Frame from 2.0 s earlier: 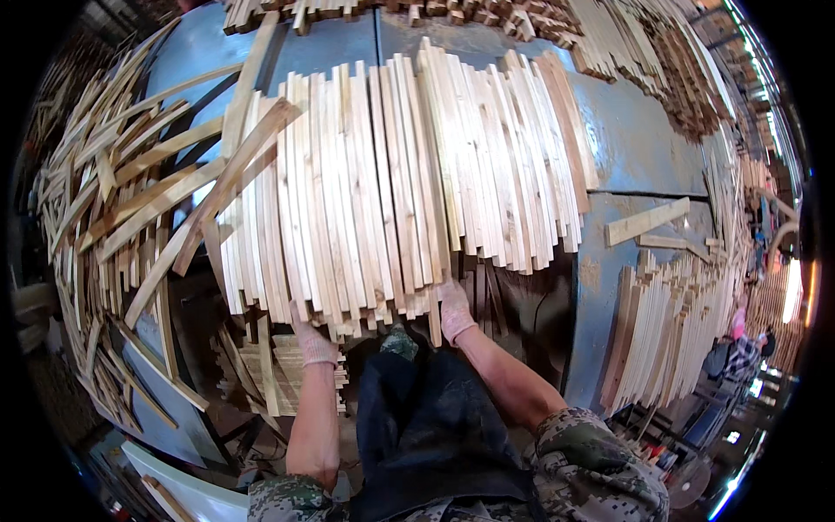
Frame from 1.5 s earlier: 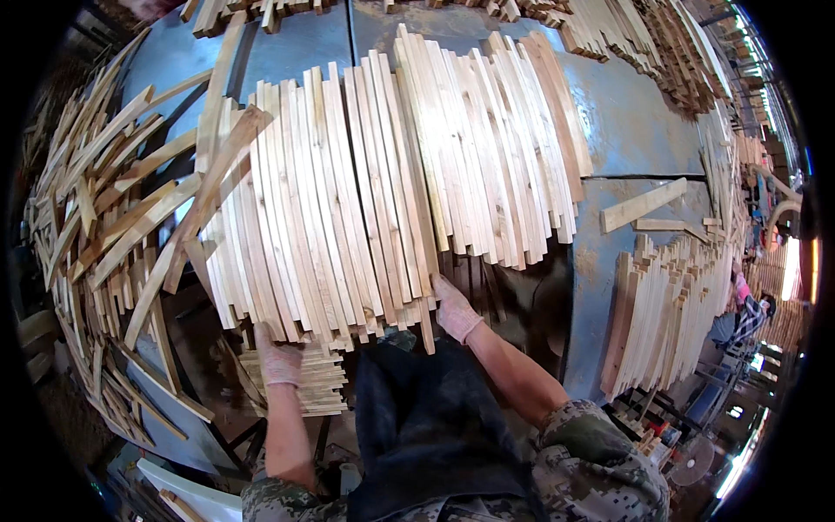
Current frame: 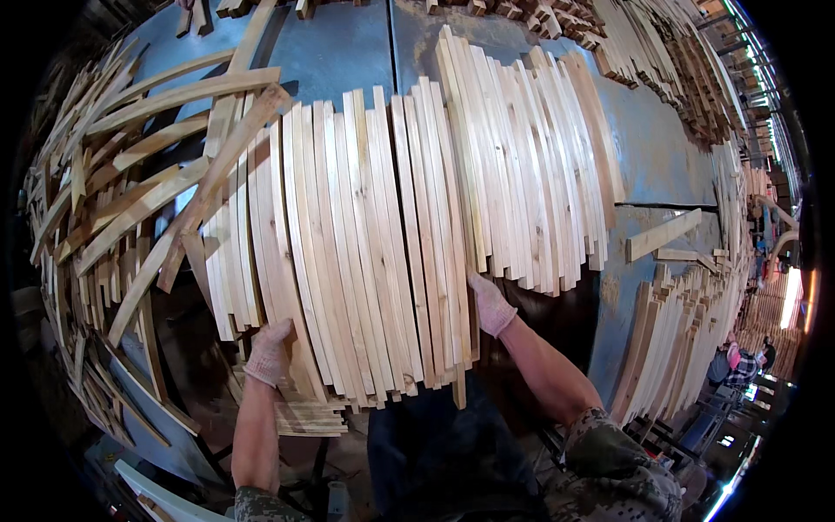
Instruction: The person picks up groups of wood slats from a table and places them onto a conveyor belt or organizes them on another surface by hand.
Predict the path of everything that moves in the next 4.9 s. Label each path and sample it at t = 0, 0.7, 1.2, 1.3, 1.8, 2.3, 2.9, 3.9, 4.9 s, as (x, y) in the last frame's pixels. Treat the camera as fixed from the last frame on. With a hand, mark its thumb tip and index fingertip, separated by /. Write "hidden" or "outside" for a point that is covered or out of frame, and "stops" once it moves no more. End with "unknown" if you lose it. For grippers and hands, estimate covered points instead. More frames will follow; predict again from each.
wide bundle of wood slats: (376, 245) (366, 274) (390, 306) (390, 312) (366, 416) outside outside outside outside
left hand: (286, 320)/(296, 309) (301, 361)/(303, 352) (324, 416)/(324, 403) (337, 426)/(336, 411) outside/(374, 516) outside outside outside outside
right hand: (465, 266)/(447, 270) (470, 291)/(454, 300) (509, 320)/(489, 327) (519, 320)/(498, 324) (527, 312)/(493, 310) outside/(372, 518) outside outside outside

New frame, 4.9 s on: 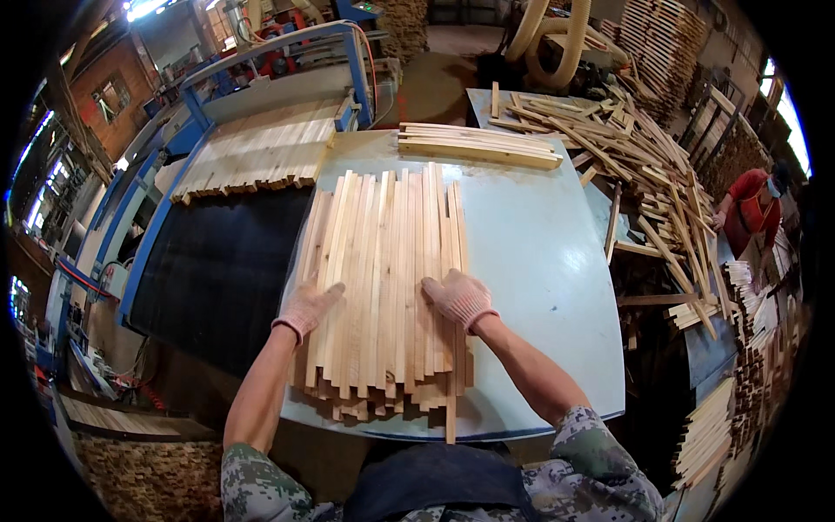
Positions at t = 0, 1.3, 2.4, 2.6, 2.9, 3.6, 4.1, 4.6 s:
wide bundle of wood slats: (385, 284) (454, 304) (433, 298) stops
left hand: (339, 288)/(326, 282) (510, 331)/(485, 330) (312, 291)/(297, 301) (315, 289)/(297, 294) stops
right hand: (427, 282)/(452, 292) (583, 298)/(593, 305) (559, 258)/(565, 259) (564, 251)/(579, 251) stops

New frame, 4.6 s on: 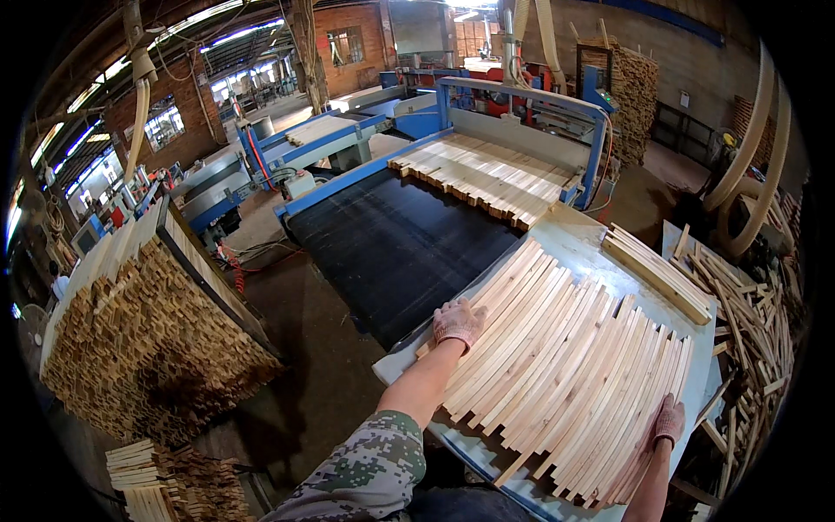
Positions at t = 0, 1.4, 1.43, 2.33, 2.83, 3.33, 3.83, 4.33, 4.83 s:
right hand: (671, 396)/(680, 403) (669, 395)/(672, 408) (669, 396)/(672, 408) (670, 396)/(670, 412) (668, 397)/(670, 412) (668, 396)/(670, 411) (672, 391)/(665, 400) (663, 419)/(658, 427) (662, 433)/(658, 454)

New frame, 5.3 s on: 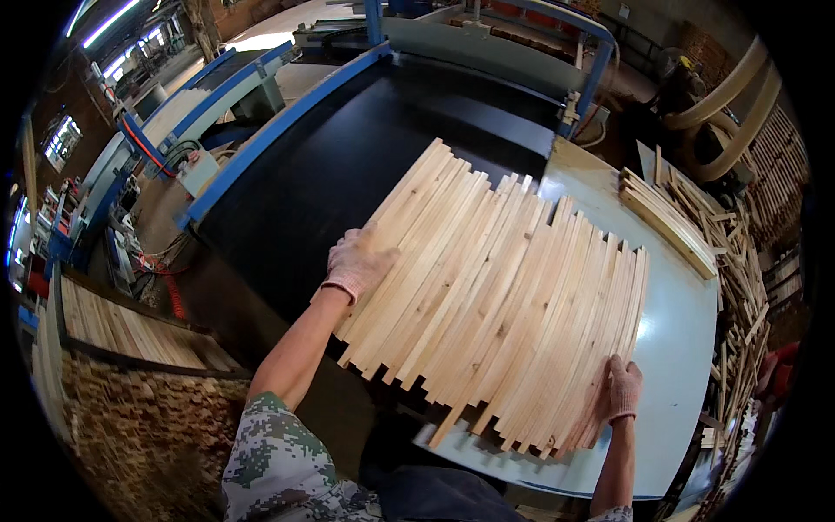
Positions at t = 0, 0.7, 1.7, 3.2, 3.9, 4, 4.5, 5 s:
wide bundle of wood slats: (496, 303) (342, 222) hidden hidden hidden hidden hidden hidden
left hand: (391, 253)/(369, 225) (262, 188)/(247, 177) (524, 478)/(541, 471) outside unknown
right hand: (616, 357)/(616, 375) (414, 260)/(429, 276) (440, 511)/(443, 505) outside unknown

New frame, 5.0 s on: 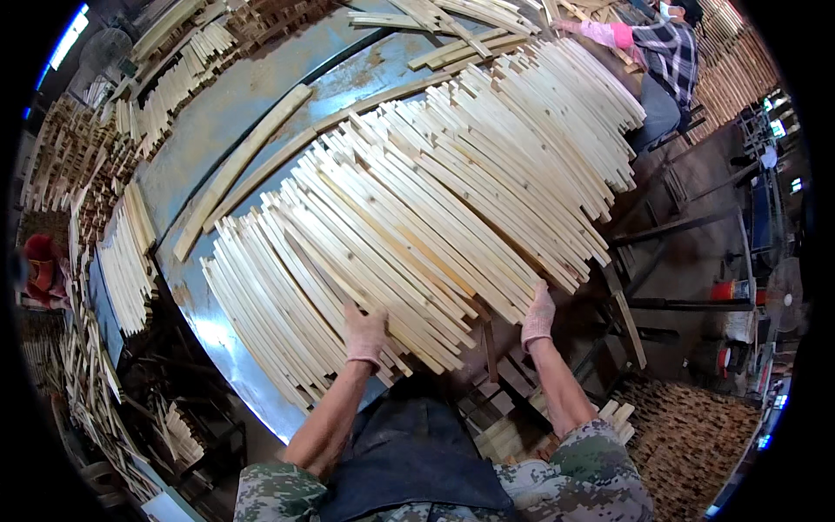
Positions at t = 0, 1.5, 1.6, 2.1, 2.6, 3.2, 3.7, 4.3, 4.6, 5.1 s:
bundle of pale wood slats: (411, 254) (351, 280) (350, 293) (488, 395) (547, 460) (530, 450) (535, 446) (557, 458) (563, 457) (609, 442)
left hand: (379, 305)/(368, 307) (319, 328)/(298, 299) (315, 346)/(290, 309) (420, 474)/(421, 426) (533, 501)/(552, 473) (525, 480)/(543, 452) (535, 499)/(551, 473) (543, 498)/(537, 471) (499, 484)/(498, 465) (369, 405)/(371, 392)
right hand: (543, 281)/(525, 283) (413, 271)/(437, 271) (418, 294)/(444, 293) (536, 482)/(536, 476) (567, 514)/(572, 516) outside/(586, 520) outside (597, 515)/(603, 511) (613, 502)/(623, 500) (531, 392)/(547, 374)

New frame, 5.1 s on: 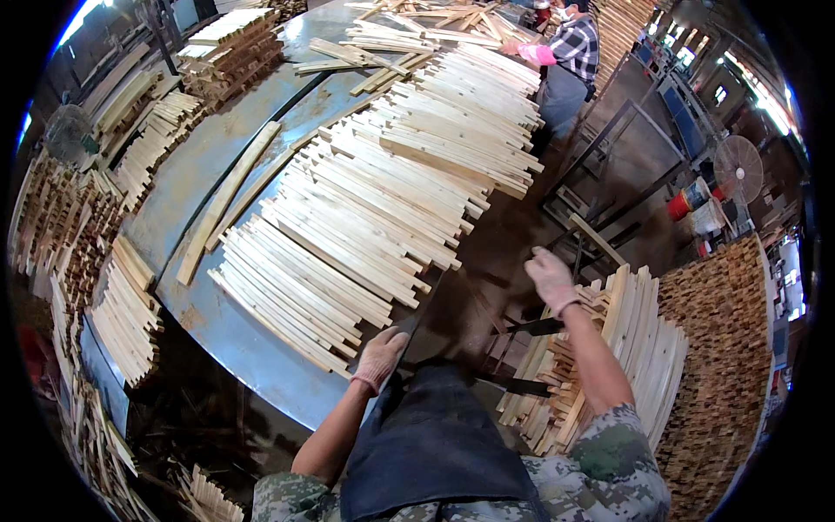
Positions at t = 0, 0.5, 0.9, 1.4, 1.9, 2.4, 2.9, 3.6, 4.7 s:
bundle of thin uneven wood slats: (365, 222) (367, 230) (369, 234) (359, 231) (358, 232) (350, 231) (350, 247) (213, 401) outside
left hand: (403, 337)/(399, 333) (368, 296)/(369, 301) (389, 297)/(377, 300) (335, 304)/(331, 317) (319, 285)/(295, 287) (327, 264)/(310, 272) (339, 282)/(327, 285) (286, 507)/(260, 512) unknown
right hand: (530, 261)/(536, 250) (475, 225)/(485, 228) (479, 206)/(475, 219) (461, 250)/(459, 250) (419, 180)/(419, 181) (397, 195)/(409, 193) (394, 200)/(408, 204) (217, 343)/(239, 332) outside

